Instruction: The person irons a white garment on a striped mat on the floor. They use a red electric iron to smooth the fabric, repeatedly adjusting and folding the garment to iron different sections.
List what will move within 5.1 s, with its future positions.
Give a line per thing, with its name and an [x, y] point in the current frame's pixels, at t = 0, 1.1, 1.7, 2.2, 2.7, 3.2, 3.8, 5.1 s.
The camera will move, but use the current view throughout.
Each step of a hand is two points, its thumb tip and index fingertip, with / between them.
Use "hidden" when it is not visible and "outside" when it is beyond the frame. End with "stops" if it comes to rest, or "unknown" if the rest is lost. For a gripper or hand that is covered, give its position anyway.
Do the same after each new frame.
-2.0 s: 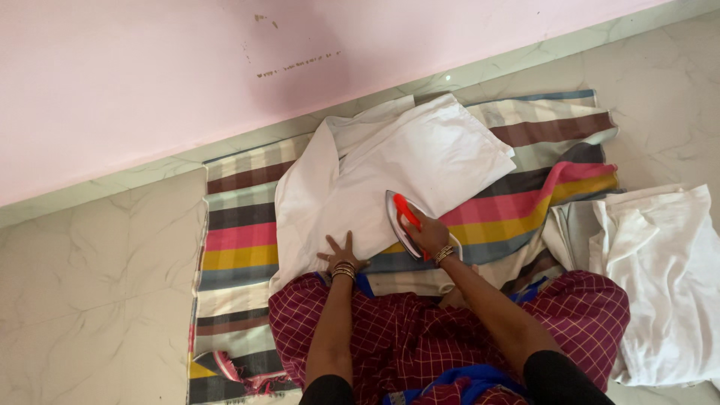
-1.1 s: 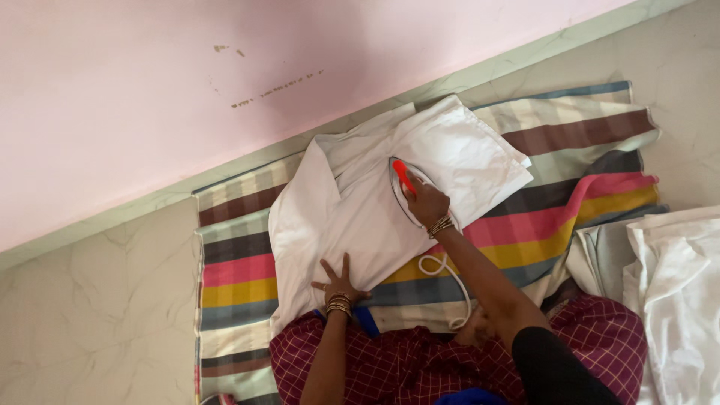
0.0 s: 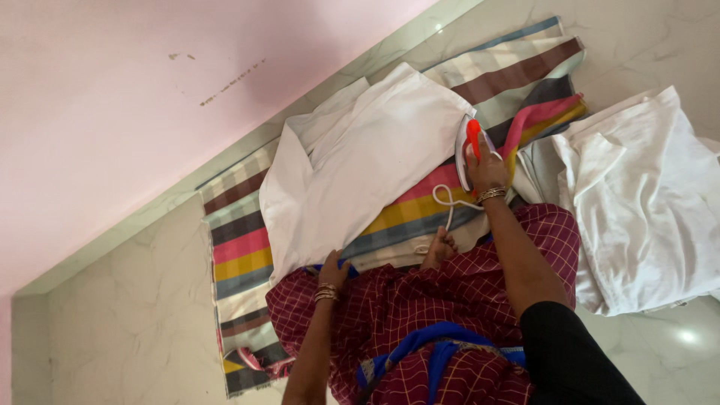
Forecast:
red electric iron: [471, 154] [412, 213] [434, 173] [393, 165] [385, 131] [412, 92] [466, 97] [404, 228]
left hand: [353, 264]/[343, 250] [340, 301]/[337, 294] [365, 244]/[355, 235] [355, 216]/[339, 202] [360, 217]/[344, 203] [362, 216]/[345, 204] [359, 223]/[343, 210] [355, 272]/[347, 247]
right hand: [468, 151]/[480, 133] [419, 214]/[417, 189] [426, 168]/[435, 145] [392, 163]/[395, 142] [386, 131]/[385, 111] [415, 88]/[420, 69] [466, 92]/[476, 73] [415, 226]/[399, 208]

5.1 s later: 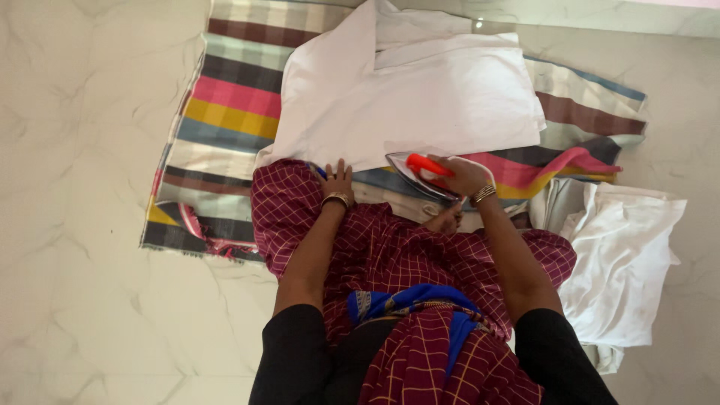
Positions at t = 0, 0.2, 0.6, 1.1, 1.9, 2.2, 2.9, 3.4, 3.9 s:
red electric iron: [424, 174] [438, 171] [393, 174] [466, 170] [510, 163] [519, 160] [502, 135] [569, 146] [535, 187]
left hand: [345, 190]/[349, 164] [347, 188]/[348, 163] [350, 188]/[351, 163] [349, 193]/[351, 165] [356, 192]/[353, 162] [362, 195]/[353, 163] [366, 194]/[359, 157] [365, 198]/[359, 160] [362, 205]/[357, 169]
right hand: [436, 178]/[432, 154] [451, 173]/[447, 149] [414, 178]/[403, 156] [475, 169]/[472, 143] [512, 162]/[529, 142] [518, 154]/[540, 147] [502, 135]/[519, 123] [555, 155]/[571, 159] [552, 198]/[548, 186]

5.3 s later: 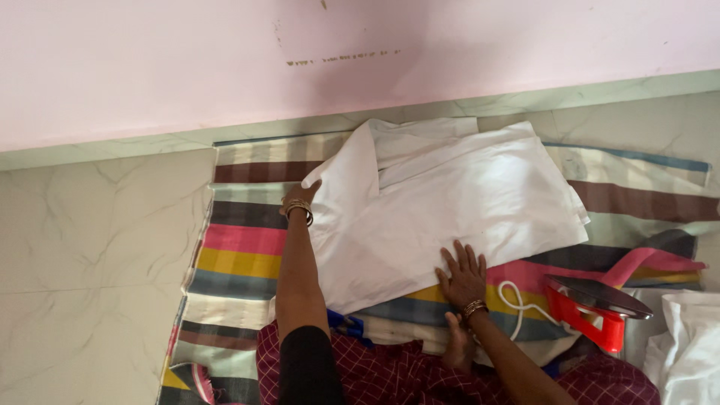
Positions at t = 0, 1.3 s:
white long-sleeved garment: [428, 208] [441, 231]
left hand: [318, 185]/[297, 186] [385, 315]/[407, 301]
right hand: [438, 270]/[445, 248] [431, 213]/[443, 184]

